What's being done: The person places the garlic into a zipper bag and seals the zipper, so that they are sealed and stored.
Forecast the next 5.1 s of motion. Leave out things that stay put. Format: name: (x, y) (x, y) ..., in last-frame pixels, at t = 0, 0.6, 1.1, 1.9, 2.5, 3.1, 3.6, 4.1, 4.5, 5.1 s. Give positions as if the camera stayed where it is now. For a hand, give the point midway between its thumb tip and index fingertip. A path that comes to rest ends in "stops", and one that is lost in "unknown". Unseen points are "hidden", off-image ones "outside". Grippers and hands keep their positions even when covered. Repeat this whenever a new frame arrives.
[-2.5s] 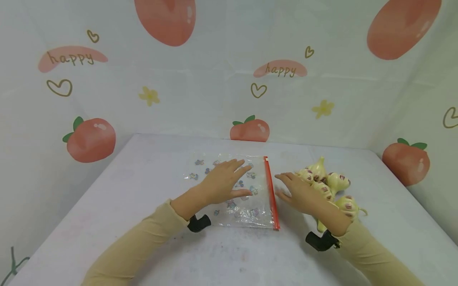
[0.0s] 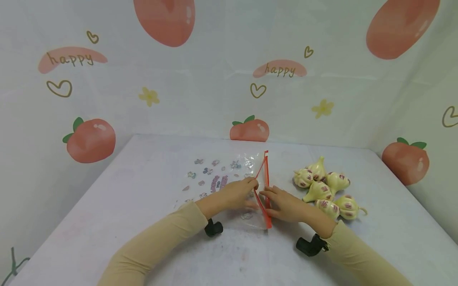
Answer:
clear printed bag with red zipper: (226, 189) (226, 185) (225, 180) (227, 181) stops
left hand: (256, 201) (251, 192) (247, 189) (241, 183) stops
right hand: (262, 204) (263, 205) (262, 204) (264, 199) (279, 185) (308, 184) (320, 199) (318, 208) (318, 210) (314, 207)

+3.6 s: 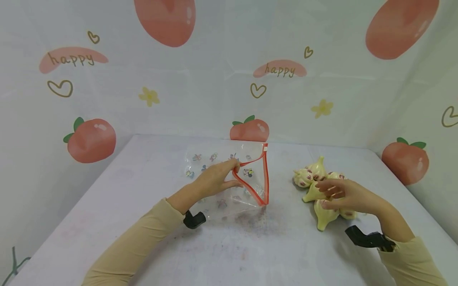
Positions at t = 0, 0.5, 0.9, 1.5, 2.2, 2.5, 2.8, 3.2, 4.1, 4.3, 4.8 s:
garlic bulb: (326, 212) (323, 210) (324, 209) (319, 207) (310, 196) (306, 190) (303, 185) (300, 180) (282, 176) (278, 177) (270, 178)
right hand: (320, 198) (318, 207) (318, 210) (315, 207) (306, 197) (303, 190) (301, 185) (297, 180) (281, 176) (277, 177) (267, 179)

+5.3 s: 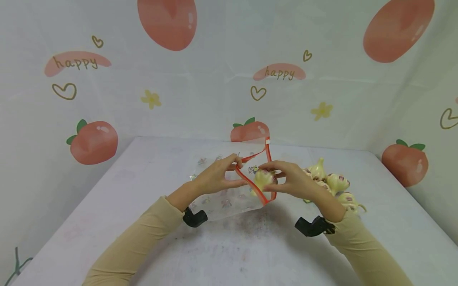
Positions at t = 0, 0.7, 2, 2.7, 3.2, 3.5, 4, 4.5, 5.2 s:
garlic bulb: (263, 180) (258, 182) (249, 188) stops
right hand: (260, 180) (255, 181) (264, 180) (288, 175) (303, 175) (311, 175) (320, 178) (322, 181) (318, 187)

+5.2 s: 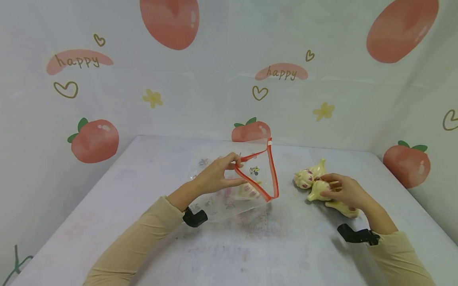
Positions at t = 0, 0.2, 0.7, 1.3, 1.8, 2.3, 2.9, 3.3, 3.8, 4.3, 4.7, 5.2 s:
garlic bulb: (321, 191) (322, 190) (321, 190) (322, 189) (322, 182) (320, 179) (315, 176) (312, 175) (307, 174) (300, 174) (294, 174) (286, 175)
right hand: (320, 188) (319, 188) (317, 189) (319, 188) (321, 183) (319, 179) (314, 175) (310, 174) (305, 173) (298, 174) (292, 174) (284, 175)

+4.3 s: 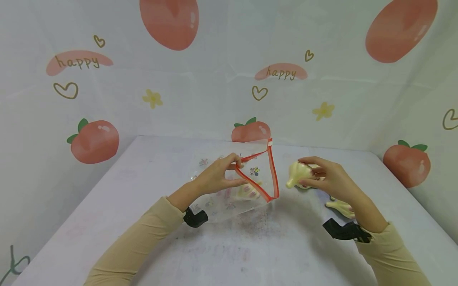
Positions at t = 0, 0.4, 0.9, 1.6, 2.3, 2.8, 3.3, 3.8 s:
garlic bulb: (248, 191) (248, 191) (248, 191) (248, 191) (248, 191) (247, 191) (244, 191) (236, 191)
garlic bulb: (300, 173) (293, 173) (285, 174) (276, 176) (273, 179) (269, 182) (265, 184) (251, 192)
right hand: (298, 173) (292, 174) (284, 174) (275, 177) (270, 180) (266, 181) (263, 183) (260, 182)

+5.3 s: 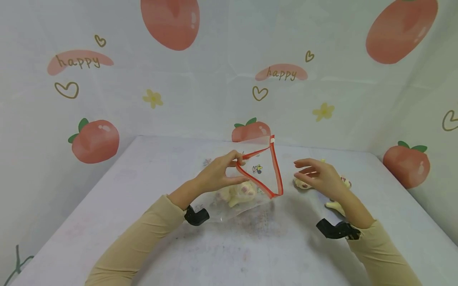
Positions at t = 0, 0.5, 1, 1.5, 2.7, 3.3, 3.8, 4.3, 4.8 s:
garlic bulb: (303, 181) (303, 181) (303, 181) (303, 181) (303, 179) (303, 177) (304, 171) (304, 166) (302, 164)
right hand: (294, 171) (305, 167) (307, 171) (305, 175) (304, 179) (305, 177) (306, 171) (306, 167) (305, 165)

